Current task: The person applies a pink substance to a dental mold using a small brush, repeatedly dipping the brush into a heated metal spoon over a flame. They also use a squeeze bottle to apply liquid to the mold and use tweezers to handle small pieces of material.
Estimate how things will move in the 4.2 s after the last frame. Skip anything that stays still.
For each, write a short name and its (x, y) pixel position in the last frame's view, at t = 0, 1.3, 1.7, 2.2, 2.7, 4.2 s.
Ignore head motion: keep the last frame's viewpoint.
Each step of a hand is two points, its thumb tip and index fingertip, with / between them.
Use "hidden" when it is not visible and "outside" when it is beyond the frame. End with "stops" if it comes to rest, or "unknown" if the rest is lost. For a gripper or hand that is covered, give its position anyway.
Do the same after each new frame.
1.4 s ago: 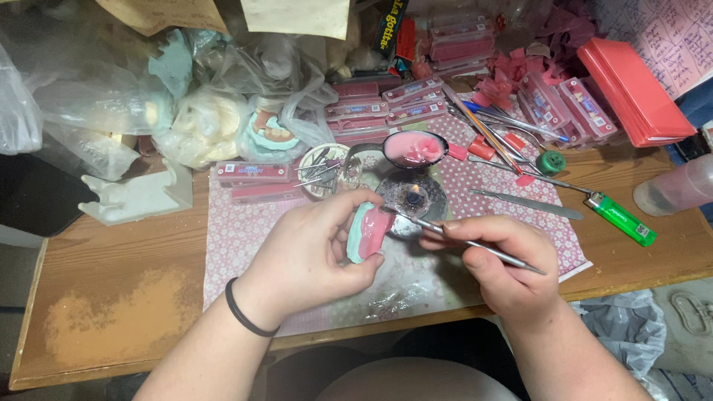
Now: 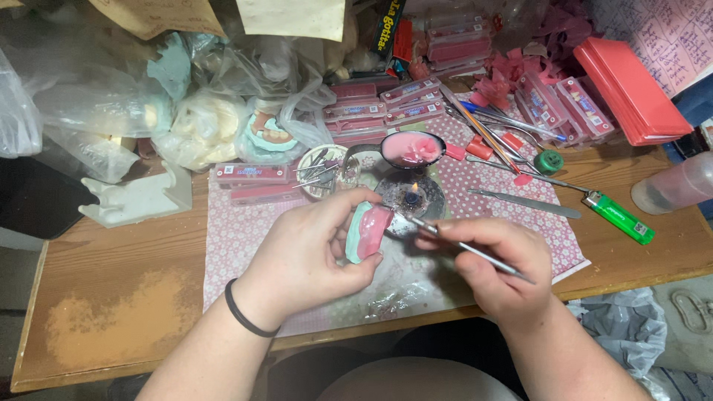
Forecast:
metal wax spatula: (457, 243) (491, 231) (467, 253) (461, 257) (493, 218) (458, 245)
left hand: (372, 265)/(378, 206) (364, 256)/(376, 201) (369, 245)/(379, 203) (372, 253)/(381, 196) (375, 267)/(373, 207) (372, 264)/(369, 219)
right hand: (459, 258)/(443, 232) (488, 234)/(470, 223) (475, 271)/(451, 248) (468, 277)/(443, 249) (490, 215)/(484, 207) (471, 259)/(452, 241)

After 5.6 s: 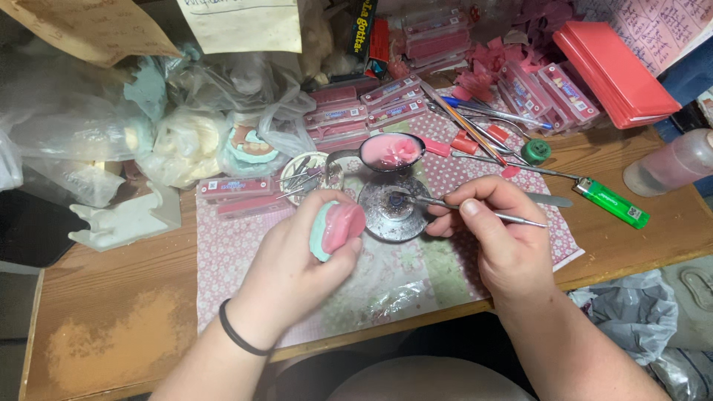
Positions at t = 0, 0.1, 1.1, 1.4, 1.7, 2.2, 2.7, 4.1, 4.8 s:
teal dental mold with pink wax: (336, 228) (339, 229) (346, 232) (346, 232) (344, 233) stops
metal wax spatula: (474, 211) (472, 213) (428, 275) (428, 276) (424, 258) (432, 248) (432, 253) (431, 257) (437, 289)
right hand: (465, 199)/(452, 201) (465, 207)/(453, 204) (422, 288)/(398, 268) (416, 289)/(392, 269) (426, 269)/(404, 251) (436, 261)/(412, 235) (435, 267)/(413, 243) (436, 272)/(413, 247) (428, 301)/(399, 279)

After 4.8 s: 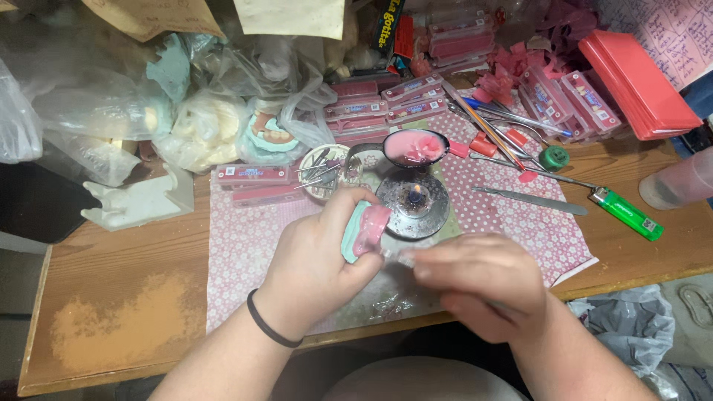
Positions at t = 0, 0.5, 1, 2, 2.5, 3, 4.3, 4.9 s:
teal dental mold with pink wax: (364, 231) (364, 229) (363, 230) (346, 217) (328, 202) (338, 234) (347, 243) (363, 236)
metal wax spatula: (459, 285) (462, 285) (460, 286) (499, 209) (510, 211) (516, 215) (509, 183) (504, 187)
left hand: (369, 254)/(369, 203) (371, 252)/(370, 203) (368, 251)/(368, 203) (369, 231)/(359, 199) (344, 205)/(350, 171) (339, 274)/(367, 234) (317, 244)/(352, 210) (335, 227)/(382, 221)
right hand: (450, 297)/(419, 274) (454, 291)/(424, 271) (447, 295)/(419, 272) (485, 207)/(475, 188) (507, 214)/(500, 193) (517, 223)/(510, 199) (510, 179)/(501, 173) (500, 181)/(488, 175)

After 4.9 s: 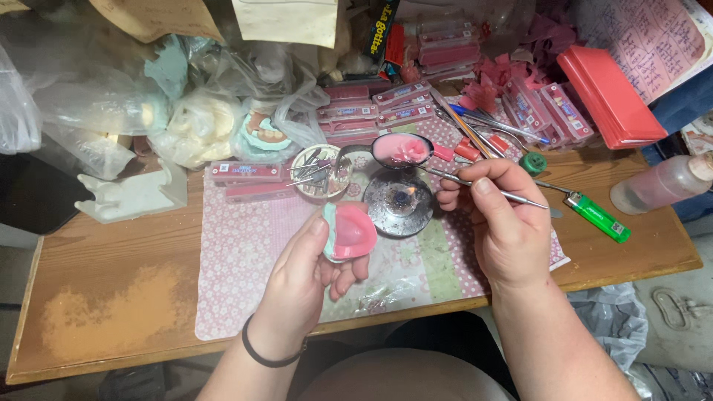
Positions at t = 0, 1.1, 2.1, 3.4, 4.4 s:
teal dental mold with pink wax: (349, 231) (357, 235) stops
metal wax spatula: (481, 187) (437, 258) (432, 258) (432, 259) (436, 265)
left hand: (322, 221)/(368, 217) (337, 224)/(367, 220) (337, 225)/(368, 225) (344, 226)/(370, 233) (338, 224)/(371, 233)
right hand: (477, 182)/(467, 176) (447, 267)/(427, 257) (440, 268)/(421, 258) (439, 265)/(418, 256) (442, 270)/(420, 263)

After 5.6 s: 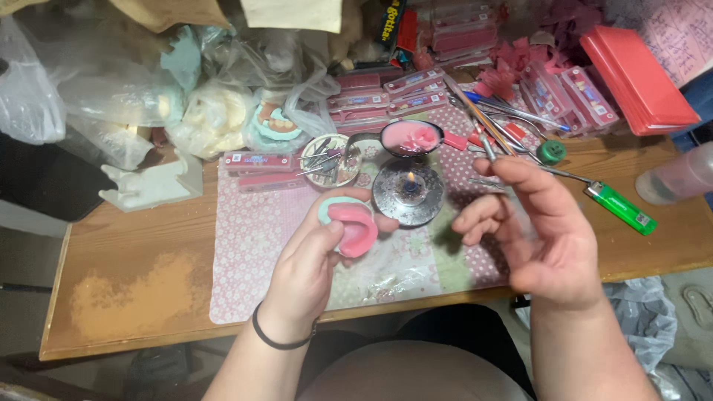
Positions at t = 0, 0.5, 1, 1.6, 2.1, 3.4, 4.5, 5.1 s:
teal dental mold with pink wax: (349, 225) (351, 222) (343, 223) (358, 227) (354, 226) (321, 229) (323, 236) (329, 240)
metal wax spatula: (504, 189) (480, 210) (496, 218) stops
translucent squeeze bottle with metal nozzle: (677, 178) (677, 178) (683, 163) (470, 248) (428, 255) (402, 257) (395, 247) (396, 242)
left hand: (341, 223)/(366, 199) (362, 228)/(356, 199) (353, 235)/(345, 211) (351, 240)/(355, 211) (351, 233)/(348, 208) (332, 237)/(304, 209) (339, 279)/(301, 192) (337, 280)/(317, 199)
right hand: (522, 284)/(503, 168) (481, 215)/(471, 202) (664, 178)/outside (455, 289)/(488, 226) (417, 293)/(443, 236) (389, 292)/(417, 239) (376, 280)/(409, 229) (378, 279)/(412, 227)

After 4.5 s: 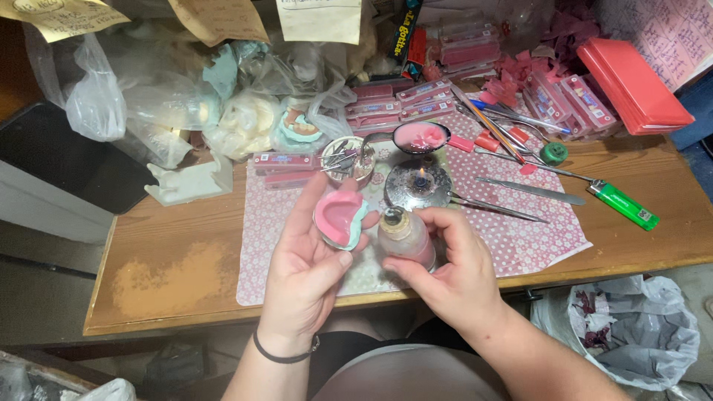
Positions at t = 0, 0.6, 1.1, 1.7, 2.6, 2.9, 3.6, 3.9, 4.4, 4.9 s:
teal dental mold with pink wax: (341, 219) (346, 223) (348, 221) (338, 211) (335, 215) (341, 214) (340, 217) (346, 223) (343, 227) (350, 232)
translucent squeeze bottle with metal nozzle: (405, 239) (406, 234) (390, 241) (396, 256) (395, 252) (395, 238) (409, 234) (403, 234) (423, 242) outside
left hand: (354, 256)/(322, 181) (353, 256)/(336, 187) (357, 255)/(340, 187) (353, 249)/(325, 185) (352, 252)/(323, 188) (354, 255)/(327, 187) (351, 258)/(328, 190) (355, 262)/(335, 192) (350, 268)/(332, 197) (359, 275)/(347, 204)
right hand: (388, 264)/(418, 218) (390, 262)/(420, 216) (375, 275)/(401, 222) (382, 287)/(405, 236) (382, 284)/(407, 234) (376, 268)/(407, 220) (393, 259)/(422, 215) (385, 266)/(415, 213) (405, 271)/(429, 218) outside

